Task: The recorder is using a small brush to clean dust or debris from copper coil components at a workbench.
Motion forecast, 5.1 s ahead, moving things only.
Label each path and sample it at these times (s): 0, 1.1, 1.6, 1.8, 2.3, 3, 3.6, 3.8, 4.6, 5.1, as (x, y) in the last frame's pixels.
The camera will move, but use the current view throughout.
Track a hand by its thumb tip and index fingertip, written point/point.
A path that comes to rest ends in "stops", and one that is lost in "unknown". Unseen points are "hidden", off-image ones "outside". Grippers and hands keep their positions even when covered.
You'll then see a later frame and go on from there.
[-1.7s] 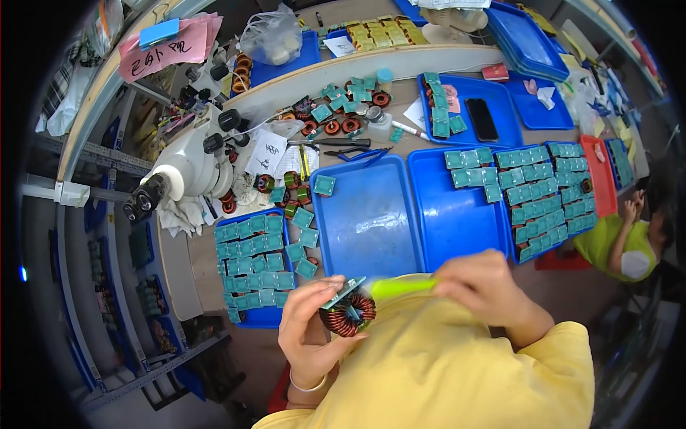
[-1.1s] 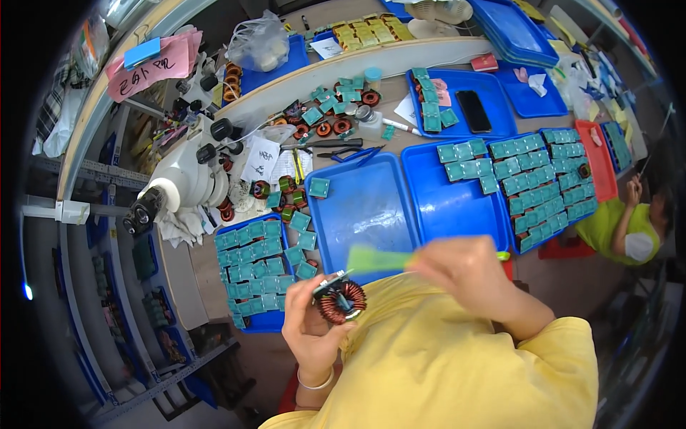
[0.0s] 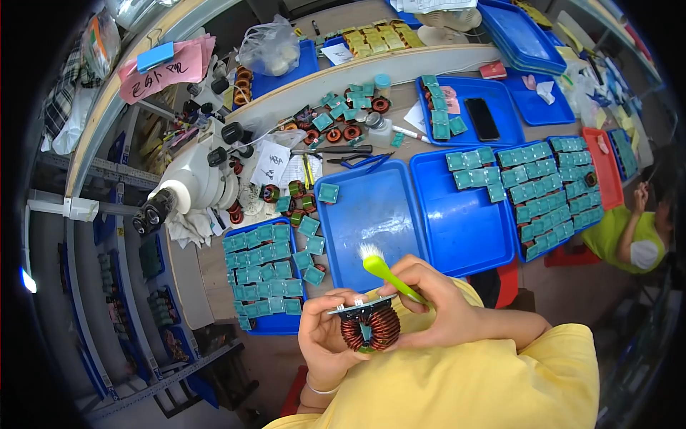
green brush with white bristles: (394, 280) (383, 296) (431, 275) (405, 308) (408, 280) (363, 292) (388, 237) (407, 234) (490, 185) (477, 215)
copper coil on teal board: (369, 325) (369, 322) (357, 304) (359, 304) (345, 312) (321, 280) (285, 305) (266, 335) (254, 325) (257, 325)
copper coil on teal board: (496, 192) (496, 192) (496, 192) (496, 192) (496, 192) (496, 192) (496, 192) (496, 192) (491, 193) (466, 229)
left hand: (378, 358)/(334, 299) (390, 352)/(352, 300) (379, 323)/(349, 292) (379, 323)/(353, 295) (320, 328)/(341, 275) (305, 273)/(328, 256) (276, 306)/(285, 290) (273, 324)/(264, 322) (258, 324)/(240, 322) (366, 279)/(356, 254)
right hand: (388, 348)/(381, 293) (395, 352)/(383, 291) (447, 275)/(452, 274) (424, 301)/(427, 295) (423, 277)/(420, 285) (367, 292)/(381, 291) (400, 244)/(404, 251) (416, 239)/(421, 251) (484, 201)/(504, 186) (468, 241)/(474, 202)

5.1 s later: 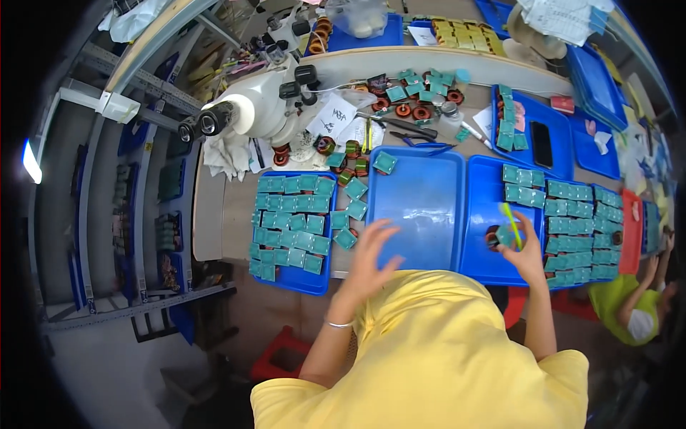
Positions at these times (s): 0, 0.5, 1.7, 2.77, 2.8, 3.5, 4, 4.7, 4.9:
green brush with white bristles: (513, 227) (452, 260) (446, 323) (465, 278) (465, 278) (448, 295) (473, 252) (473, 241) (462, 235)
copper coil on teal board: (501, 237) (440, 285) (417, 287) (435, 317) (436, 317) (420, 277) (406, 290) (407, 281) (413, 288)
left hand: (397, 258)/(396, 231) (434, 308)/(435, 277) (428, 317)/(400, 264) (428, 356)/(420, 274) (429, 356)/(421, 275) (416, 302)/(404, 273) (416, 320)/(385, 245) (412, 311)/(383, 260) (420, 321)/(389, 266)
right hand: (499, 249)/(513, 215) (446, 307)/(439, 226) (464, 324)/(470, 327) (435, 351)/(453, 286) (435, 352)/(454, 286) (464, 290)/(481, 285) (487, 261)/(482, 260) (491, 252)/(492, 253) (452, 296)/(458, 257)

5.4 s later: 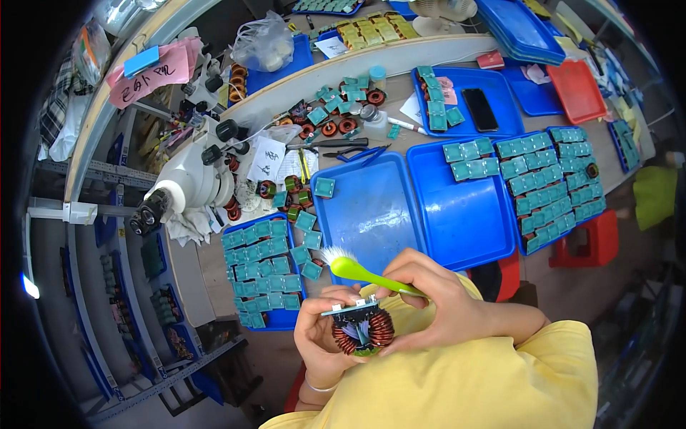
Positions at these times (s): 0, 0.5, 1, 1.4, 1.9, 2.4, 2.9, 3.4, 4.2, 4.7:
green brush with white bristles: (375, 279) (377, 286) (391, 295) (420, 244) (443, 232) (460, 163) (449, 192) (451, 187) (407, 268) (400, 304)
copper coil on teal board: (361, 327) (367, 328) (365, 312) (286, 260) (293, 194) (291, 194) hidden hidden hidden hidden
copper coil on teal board: (460, 171) (460, 171) (460, 171) (460, 171) (460, 171) (460, 171) (460, 172) (461, 172) (381, 281) (350, 291)
left hand: (378, 353)/(335, 306) (381, 361)/(341, 303) (383, 338)/(347, 288) (299, 260)/(276, 249) (298, 204)/(286, 186) (293, 203)/(285, 185) (319, 223)/(316, 211) (352, 237)/(353, 227) (398, 303)/(373, 262) (376, 307)/(343, 270)
right hand: (383, 351)/(376, 290) (386, 356)/(382, 291) (406, 328)/(404, 285) (435, 250)/(439, 260) (455, 240)/(456, 250) (463, 183)/(471, 164) (457, 193)/(447, 181) (461, 190)/(453, 175) (427, 271)/(432, 267) (427, 290)/(430, 284)

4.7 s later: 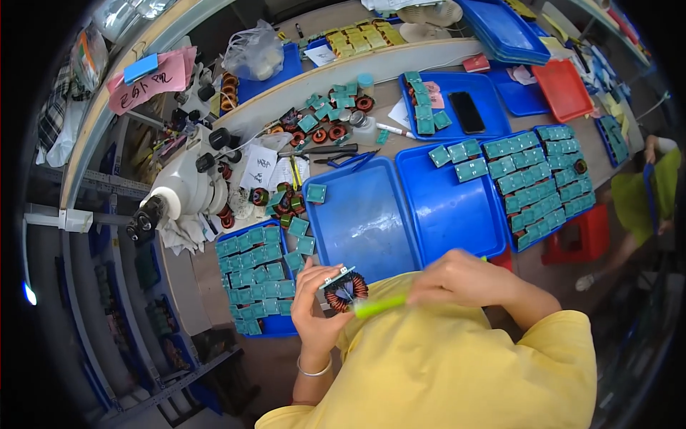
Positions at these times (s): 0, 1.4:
green brush with white bristles: (393, 302) (397, 327)
copper coil on teal board: (344, 291) (349, 306)
left hand: (370, 307)/(336, 271) (384, 330)/(339, 289)
right hand: (419, 288)/(422, 282) (419, 322)/(416, 291)

